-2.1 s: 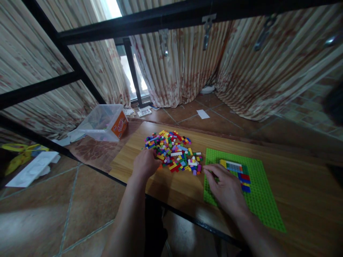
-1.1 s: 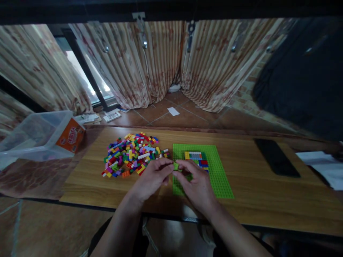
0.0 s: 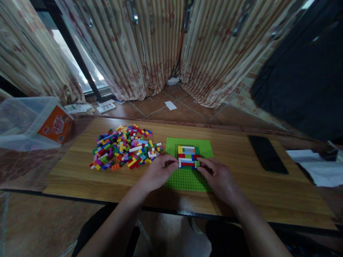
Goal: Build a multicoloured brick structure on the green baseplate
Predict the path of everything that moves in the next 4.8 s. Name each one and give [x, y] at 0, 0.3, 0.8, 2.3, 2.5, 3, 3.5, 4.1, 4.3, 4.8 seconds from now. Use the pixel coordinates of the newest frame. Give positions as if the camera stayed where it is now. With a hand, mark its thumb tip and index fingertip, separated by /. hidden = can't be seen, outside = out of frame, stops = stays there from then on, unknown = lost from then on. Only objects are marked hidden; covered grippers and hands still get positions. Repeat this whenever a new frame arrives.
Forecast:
left hand: [179, 165]/[181, 167] [179, 165]/[180, 167] [178, 165]/[180, 168] [176, 167]/[179, 170] [171, 163]/[173, 164] [101, 160]/[105, 156] [111, 158]/[112, 158] [109, 165]/[111, 162] [107, 175]/[108, 170] [96, 181]/[94, 167]
right hand: [199, 168]/[194, 160] [199, 169]/[195, 159] [199, 169]/[194, 160] [195, 160]/[200, 151] [196, 160]/[201, 152] [203, 156]/[205, 151] [210, 153]/[210, 151] [212, 156]/[210, 154] [211, 155]/[209, 154] [205, 159]/[203, 157]

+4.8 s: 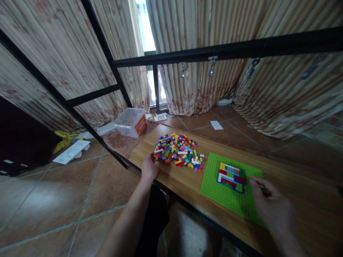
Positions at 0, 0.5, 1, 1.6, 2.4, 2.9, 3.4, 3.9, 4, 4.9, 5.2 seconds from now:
magenta brick: [201, 167] [201, 167] [201, 167] [201, 166] [213, 168] [245, 184] [249, 186] [246, 184] stops
left hand: [155, 163]/[154, 154] [165, 164]/[166, 153] [192, 172]/[196, 165] [200, 168]/[204, 166] [212, 172]/[214, 169] [242, 190]/[245, 181] [218, 179]/[223, 172] [218, 180]/[225, 174] stops
right hand: [252, 181]/[250, 180] [248, 181]/[245, 179] [248, 180]/[244, 179] [260, 181]/[253, 179] [254, 179]/[248, 177] [245, 183]/[240, 181] [248, 185]/[246, 185] [244, 185]/[245, 186] [243, 185]/[245, 186] stops

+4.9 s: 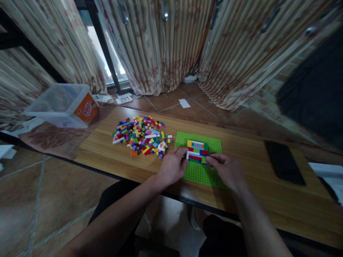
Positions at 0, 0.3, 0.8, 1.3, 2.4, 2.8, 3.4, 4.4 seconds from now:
long white brick: [151, 136] [151, 136] [151, 136] [151, 136] [151, 134] [166, 137] [188, 155] [201, 159]
left hand: [185, 161]/[190, 153] [185, 161]/[190, 153] [184, 161]/[191, 153] [187, 165]/[197, 151] [149, 136]/[150, 135] [165, 137]/[168, 139] [185, 155]/[186, 153] [189, 160]/[193, 157]
right hand: [207, 157]/[206, 158] [206, 157]/[206, 159] [215, 151]/[212, 156] [213, 151]/[212, 154] [217, 148]/[215, 150] [215, 147]/[212, 150] [195, 157]/[193, 152] [207, 160]/[205, 161]

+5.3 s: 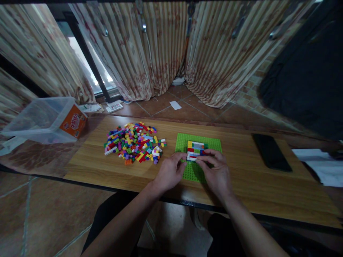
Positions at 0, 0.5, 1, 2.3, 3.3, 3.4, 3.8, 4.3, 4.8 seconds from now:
green baseplate with brick structure: [199, 156] [199, 156] [199, 156] [200, 159] [201, 170] [202, 168] [200, 164] [194, 159] [194, 159]
lime green square brick: hidden hidden hidden [205, 160] [196, 171] [196, 169] [193, 163] [189, 159] [189, 159]
magenta brick: hidden hidden hidden [208, 160] [197, 175] [196, 172] [193, 167] [189, 163] [189, 163]
long white brick: [192, 158] [192, 159] [193, 159] [196, 160] [192, 161] [192, 160] [191, 154] [189, 151] [189, 151]
left hand: [185, 164]/[189, 159] [185, 165]/[190, 159] [187, 167]/[194, 159] [188, 170]/[190, 155] [188, 162]/[190, 160] [191, 164]/[194, 156] [193, 170]/[192, 147] [189, 167]/[190, 147] [175, 160]/[178, 148]
right hand: [199, 160]/[197, 160] [199, 160]/[197, 160] [199, 159]/[199, 159] [211, 147]/[207, 140] [208, 155]/[209, 151] [209, 154]/[211, 150] [208, 151]/[210, 150] [193, 152]/[195, 140] [185, 157]/[188, 142]

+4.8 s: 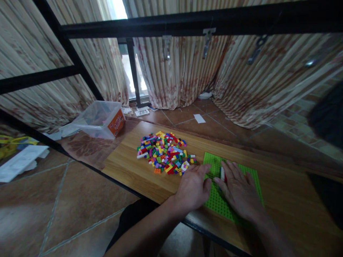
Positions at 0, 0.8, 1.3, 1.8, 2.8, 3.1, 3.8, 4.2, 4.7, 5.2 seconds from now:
dark blue brick: hidden hidden hidden hidden [178, 151] [215, 170] [224, 168] [222, 165] [221, 162] [208, 153]
small light blue brick: hidden hidden hidden hidden hidden hidden hidden hidden [213, 167] [201, 162]
small lime green brick: hidden hidden hidden hidden [180, 152] [192, 157] [222, 169] [221, 167] [218, 170] [214, 174]
small red brick: hidden hidden hidden hidden hidden hidden [217, 178] [216, 174] [212, 173] [209, 171]
left hand: [209, 181]/[214, 169] [181, 156]/[184, 151] [166, 150]/[168, 150] [146, 150]/[147, 147] [180, 156]/[176, 154] [216, 177]/[208, 174] [220, 176]/[217, 171] [219, 172]/[213, 165] [218, 171]/[211, 165] [204, 160]/[200, 157]
right hand: [217, 179]/[222, 163] [216, 178]/[221, 164] [217, 178]/[221, 165] [216, 177]/[221, 165] [230, 170]/[226, 162] [218, 171]/[214, 164] [218, 170]/[215, 163] [224, 170]/[218, 162] [212, 173]/[212, 170] [205, 173]/[203, 171]

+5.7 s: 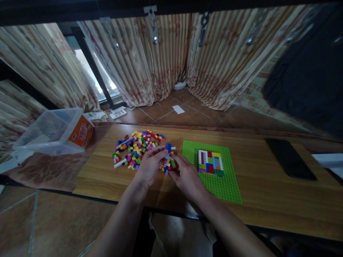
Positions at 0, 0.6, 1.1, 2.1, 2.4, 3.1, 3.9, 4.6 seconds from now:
dark blue brick: [168, 147] [184, 163] [209, 151] [202, 151] stops
small light blue brick: [168, 156] [178, 167] [185, 166] hidden hidden [189, 163] [189, 162] [173, 173]
left hand: [171, 152]/[168, 150] [183, 161]/[182, 161] [191, 156]/[194, 161] [201, 166]/[200, 163] [201, 167]/[200, 163] [190, 153]/[194, 154] [180, 150]/[182, 149] [165, 163]/[174, 157]
right hand: [172, 171]/[168, 157] [186, 164]/[179, 160] [212, 152]/[208, 150] [204, 153]/[201, 151] [204, 153]/[201, 151] [214, 146]/[211, 143] [189, 165]/[188, 163] [176, 175]/[173, 172]

